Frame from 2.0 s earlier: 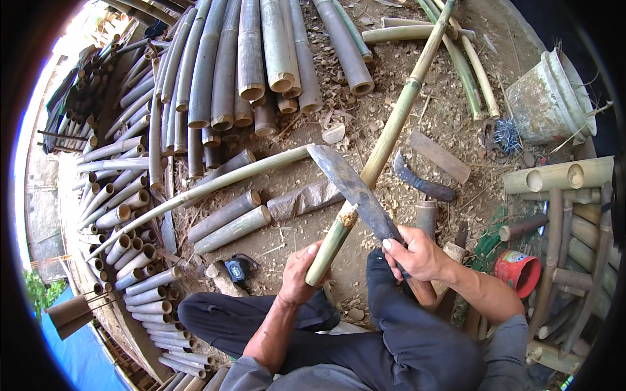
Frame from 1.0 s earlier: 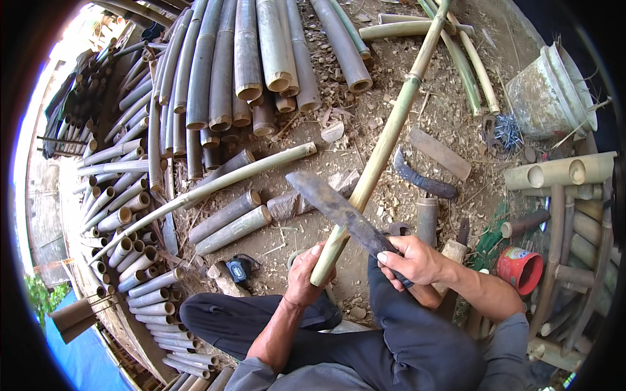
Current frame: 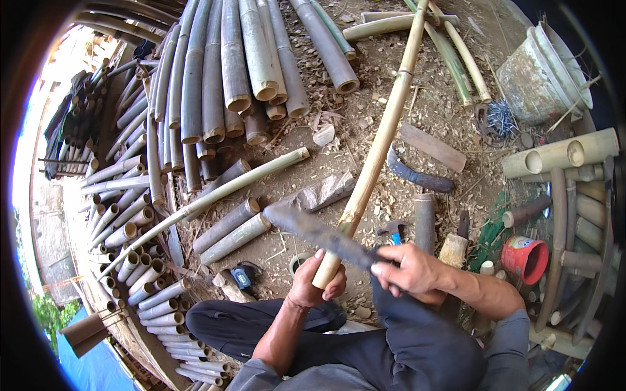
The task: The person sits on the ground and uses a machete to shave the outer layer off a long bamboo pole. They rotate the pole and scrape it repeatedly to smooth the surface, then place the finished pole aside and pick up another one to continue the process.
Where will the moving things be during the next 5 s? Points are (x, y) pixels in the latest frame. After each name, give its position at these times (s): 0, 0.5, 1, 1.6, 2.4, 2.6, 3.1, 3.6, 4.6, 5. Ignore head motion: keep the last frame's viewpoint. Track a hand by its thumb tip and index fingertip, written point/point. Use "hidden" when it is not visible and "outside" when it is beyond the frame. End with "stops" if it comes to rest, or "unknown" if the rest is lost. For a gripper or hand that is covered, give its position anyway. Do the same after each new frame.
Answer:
long shaved bamboo pole with scorch mark: (383, 139) (406, 133) (404, 132) (387, 128) (371, 156) (370, 158) (373, 156) (369, 161) stops
machete with wooden handle: (342, 246) (375, 221) (370, 223) (429, 152) (370, 203) (338, 261) (343, 218) (377, 172) (338, 245) (386, 154)
left hand: (317, 248)/(351, 249) (344, 240)/(376, 239) (342, 238)/(372, 243) (311, 272)/(334, 266) (296, 334)/(303, 343) (298, 332)/(303, 343) (300, 331)/(306, 335) (294, 332)/(306, 342) (294, 332)/(311, 333) (291, 332)/(309, 339)
right hand: (376, 269)/(380, 277) (399, 253)/(397, 224) (398, 250)/(391, 225) (427, 191)/(439, 160) (372, 244)/(393, 237) (368, 260)/(388, 246) (374, 232)/(399, 227) (380, 221)/(401, 223) (374, 238)/(392, 232) (389, 196)/(403, 209)

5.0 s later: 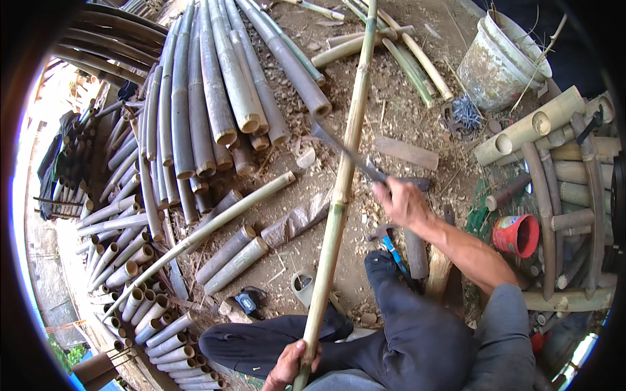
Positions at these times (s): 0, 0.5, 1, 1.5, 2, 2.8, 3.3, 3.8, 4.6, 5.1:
machete with wooden handle: (362, 164) (350, 191) (326, 252) (326, 258) (346, 182) (348, 169) (323, 270) (329, 241) (373, 145) (342, 210)
left hand: (301, 341)/(320, 348) (303, 341)/(316, 345) (306, 339)/(318, 337) (301, 334)/(316, 340) (304, 336)/(314, 341) (318, 340)/(303, 330) (314, 333)/(309, 334) (315, 333)/(307, 331) (318, 339)/(308, 332) (307, 336)/(318, 343)
right hand: (370, 201)/(386, 211) (361, 221)/(380, 220) (360, 239)/(375, 233) (356, 256)/(374, 246) (358, 220)/(379, 221) (367, 199)/(387, 201) (354, 269)/(373, 253) (356, 241)/(378, 236) (382, 169)/(403, 186) (361, 240)/(382, 240)

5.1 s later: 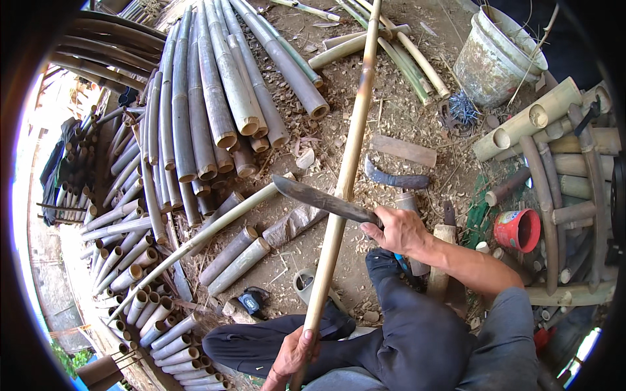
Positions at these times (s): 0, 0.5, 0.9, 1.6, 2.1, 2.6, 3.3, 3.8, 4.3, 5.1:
long shaved bamboo pole with scorch mark: (348, 171) (350, 171) (348, 172) (345, 172) (336, 175) (320, 149) (356, 198) (367, 201) (365, 203) (360, 206)
machete with wooden handle: (340, 207) (327, 262) (362, 153) (341, 191) (345, 175) (424, 163) (393, 196) (345, 255) (367, 194) (360, 203)
left hand: (308, 332)/(320, 340) (306, 328)/(325, 339) (303, 333)/(322, 339) (296, 334)/(317, 345) (290, 333)/(310, 342) (300, 309)/(261, 277) (309, 339)/(316, 334) (316, 326)/(327, 333) (313, 325)/(325, 331) (308, 321)/(322, 327)
right hand: (360, 236)/(381, 236) (358, 258)/(375, 244) (369, 188)/(389, 200) (359, 219)/(380, 222) (362, 202)/(375, 206) (423, 181)/(421, 187) (407, 228)/(420, 214) (373, 255)/(392, 244) (375, 231)/(392, 232) (370, 236)/(385, 234)

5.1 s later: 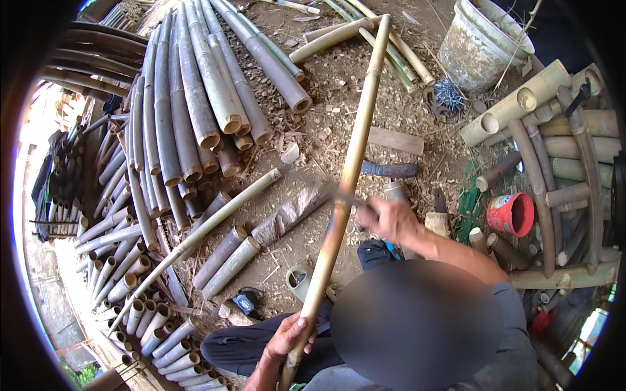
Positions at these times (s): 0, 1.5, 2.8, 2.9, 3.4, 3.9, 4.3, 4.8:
long shaved bamboo pole with scorch mark: (344, 199) (341, 197) (328, 216) stops
machete with wooden handle: (344, 196) (354, 144) (361, 176) (345, 185) (345, 182) (335, 198) (324, 230) (345, 189)
left hand: (301, 320)/(316, 325) (298, 316)/(312, 317) (296, 336)/(280, 337) (297, 335)/(282, 335) (295, 333)/(283, 335) (295, 333)/(284, 334) (295, 330)/(283, 332) (295, 328)/(285, 327)
right hand: (356, 230)/(372, 226) (378, 174)/(390, 175) (366, 193)/(364, 206) (360, 199)/(360, 214) (350, 212)/(354, 226) (348, 220)/(354, 235) (345, 233)/(351, 245) (346, 210)/(349, 229)

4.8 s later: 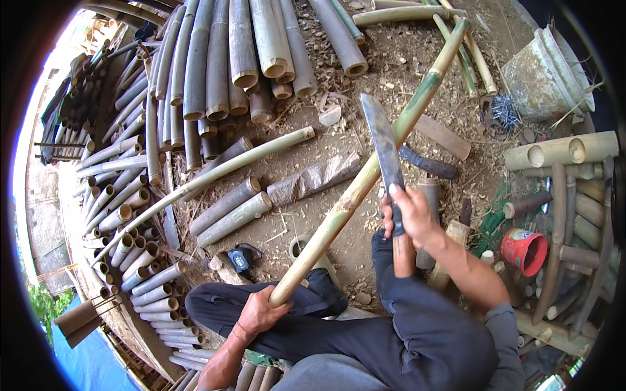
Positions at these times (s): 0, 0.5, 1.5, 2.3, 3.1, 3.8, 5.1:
long shaved bamboo pole with scorch mark: (356, 194) (353, 192) (353, 191) (355, 189) (359, 186) (356, 188) (356, 178)
machete with wooden handle: (391, 171) (356, 195) (339, 240) (410, 162) (346, 241) (412, 161) (370, 182)
left hand: (292, 302)/(280, 298) (292, 304)/(284, 301) (297, 301)/(289, 302) (299, 299)/(293, 300) (301, 298)/(293, 298) (297, 296)/(298, 294) (280, 282)/(292, 290)
right hand: (386, 194)/(382, 216) (381, 213)/(384, 231) (372, 234)/(376, 251) (400, 192)/(397, 211) (374, 257)/(381, 269) (416, 175)/(408, 198) (389, 210)/(395, 228)

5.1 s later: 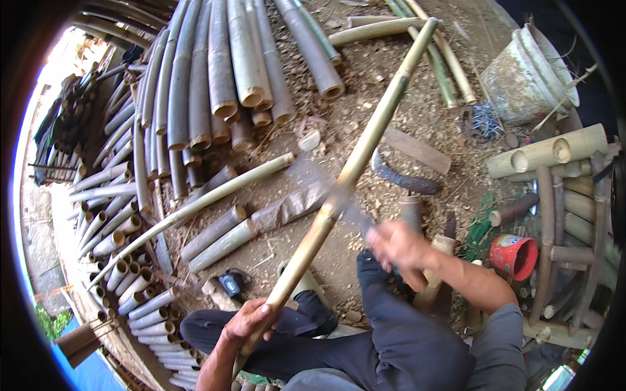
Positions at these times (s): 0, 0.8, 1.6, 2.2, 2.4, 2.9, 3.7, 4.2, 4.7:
long shaved bamboo pole with scorch mark: (335, 203) (336, 208) (349, 180) (357, 203) (346, 222) (333, 239) (329, 241) (325, 241) (324, 238)
machete with wooden handle: (347, 207) (372, 183) (443, 166) (459, 184) (416, 189) (364, 188) (356, 194) (334, 215) (320, 250)
left hand: (267, 307)/(280, 313) (268, 307)/(280, 318) (273, 323)/(268, 297) (307, 314)/(297, 297) (286, 352)/(286, 342) (284, 342)/(290, 351) (270, 339)/(286, 353) (269, 336)/(283, 348) (273, 334)/(287, 338)
right hand: (367, 234)/(375, 250) (377, 211)/(384, 230) (436, 209)/(445, 174) (454, 223)/(472, 198) (427, 224)/(434, 218) (378, 208)/(394, 214) (366, 209)/(385, 217) (361, 209)/(378, 216) (351, 239)/(370, 235)

